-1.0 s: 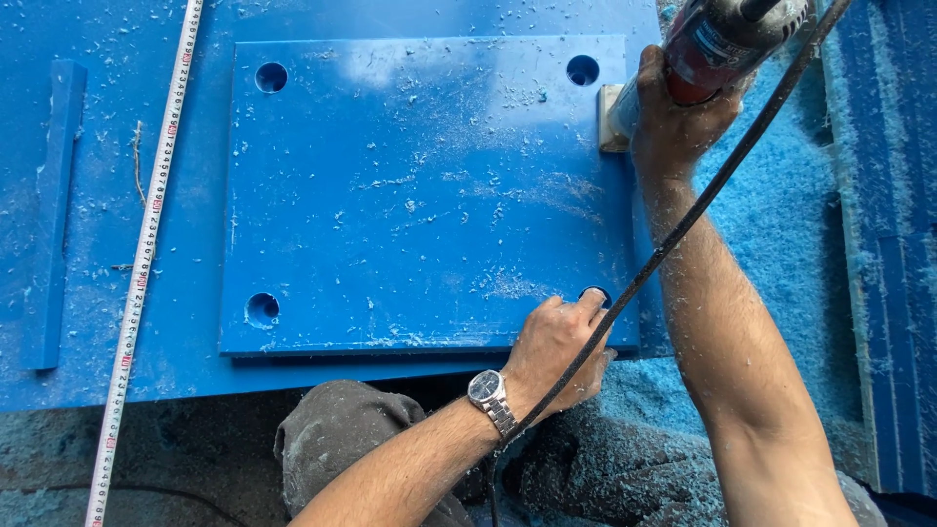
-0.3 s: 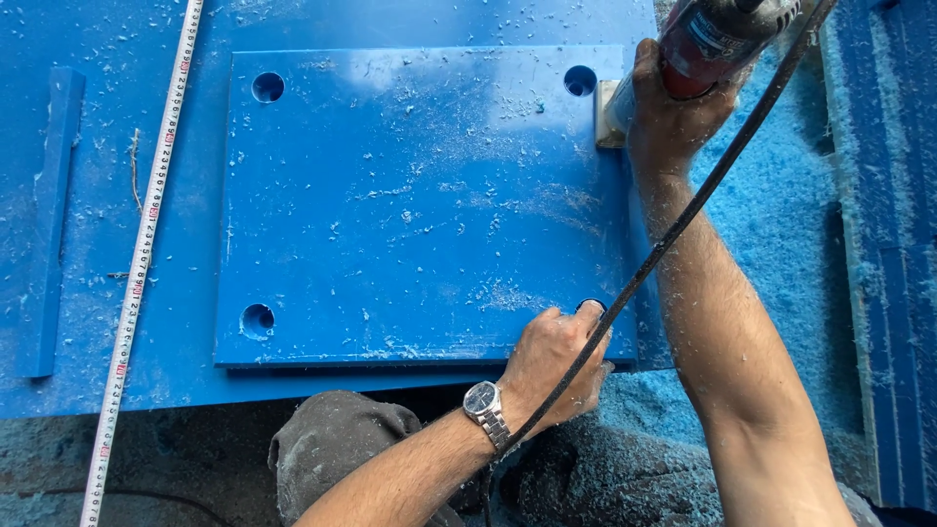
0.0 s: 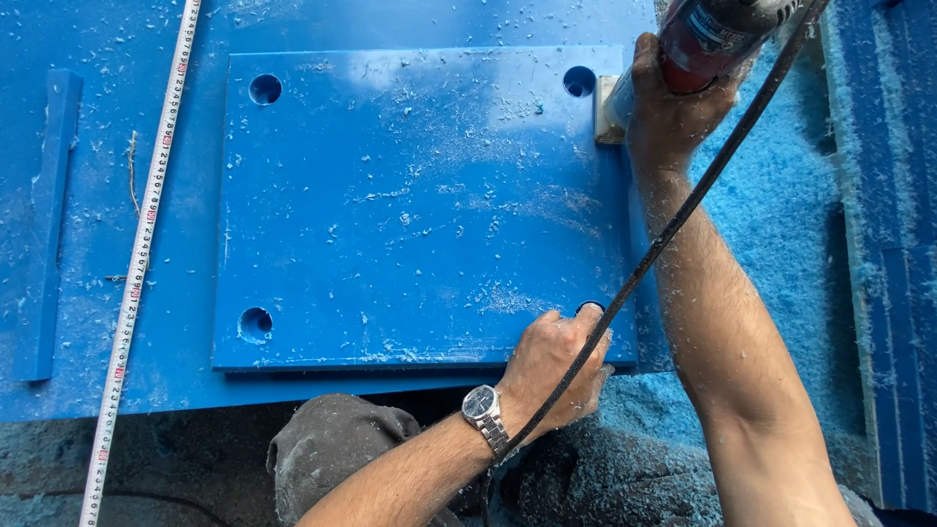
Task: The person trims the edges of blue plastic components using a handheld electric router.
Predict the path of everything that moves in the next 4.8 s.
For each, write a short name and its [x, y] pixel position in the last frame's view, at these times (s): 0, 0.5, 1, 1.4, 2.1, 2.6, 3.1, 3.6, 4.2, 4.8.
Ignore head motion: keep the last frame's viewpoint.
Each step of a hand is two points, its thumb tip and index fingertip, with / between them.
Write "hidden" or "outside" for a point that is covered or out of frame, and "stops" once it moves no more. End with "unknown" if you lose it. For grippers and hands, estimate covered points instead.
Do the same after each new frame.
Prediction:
handheld electric router: [690, 53] [688, 48] [689, 38] [688, 33] [680, 25] [681, 19] [679, 16] [677, 10] [663, 2] [588, 3]
left hand: [600, 373]/[592, 346] [602, 375]/[596, 344] [603, 376]/[598, 350] [596, 373]/[597, 354] [598, 370]/[598, 358] [602, 373]/[600, 363] [603, 376]/[601, 364] [601, 379]/[601, 372] [600, 380]/[609, 361] [599, 391]/[603, 365]
right hand: [639, 55]/[705, 30] [637, 49]/[703, 23] [645, 36]/[720, 8] [645, 30]/[718, 3] [647, 13]/outside [647, 10]/outside [649, 6]/outside outside outside outside

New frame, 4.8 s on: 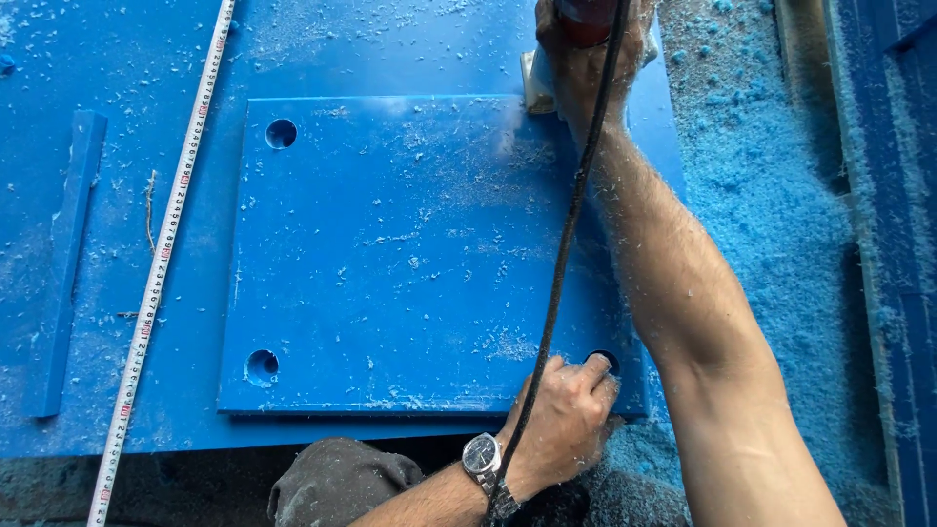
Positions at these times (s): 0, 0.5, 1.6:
handheld electric router: [583, 29] [727, 79] [713, 26]
left hand: [600, 416]/[603, 388] [607, 416]/[602, 398] [625, 438]/[617, 411]
right hand: [559, 20]/outside [673, 81]/[711, 63] [669, 37]/[711, 16]

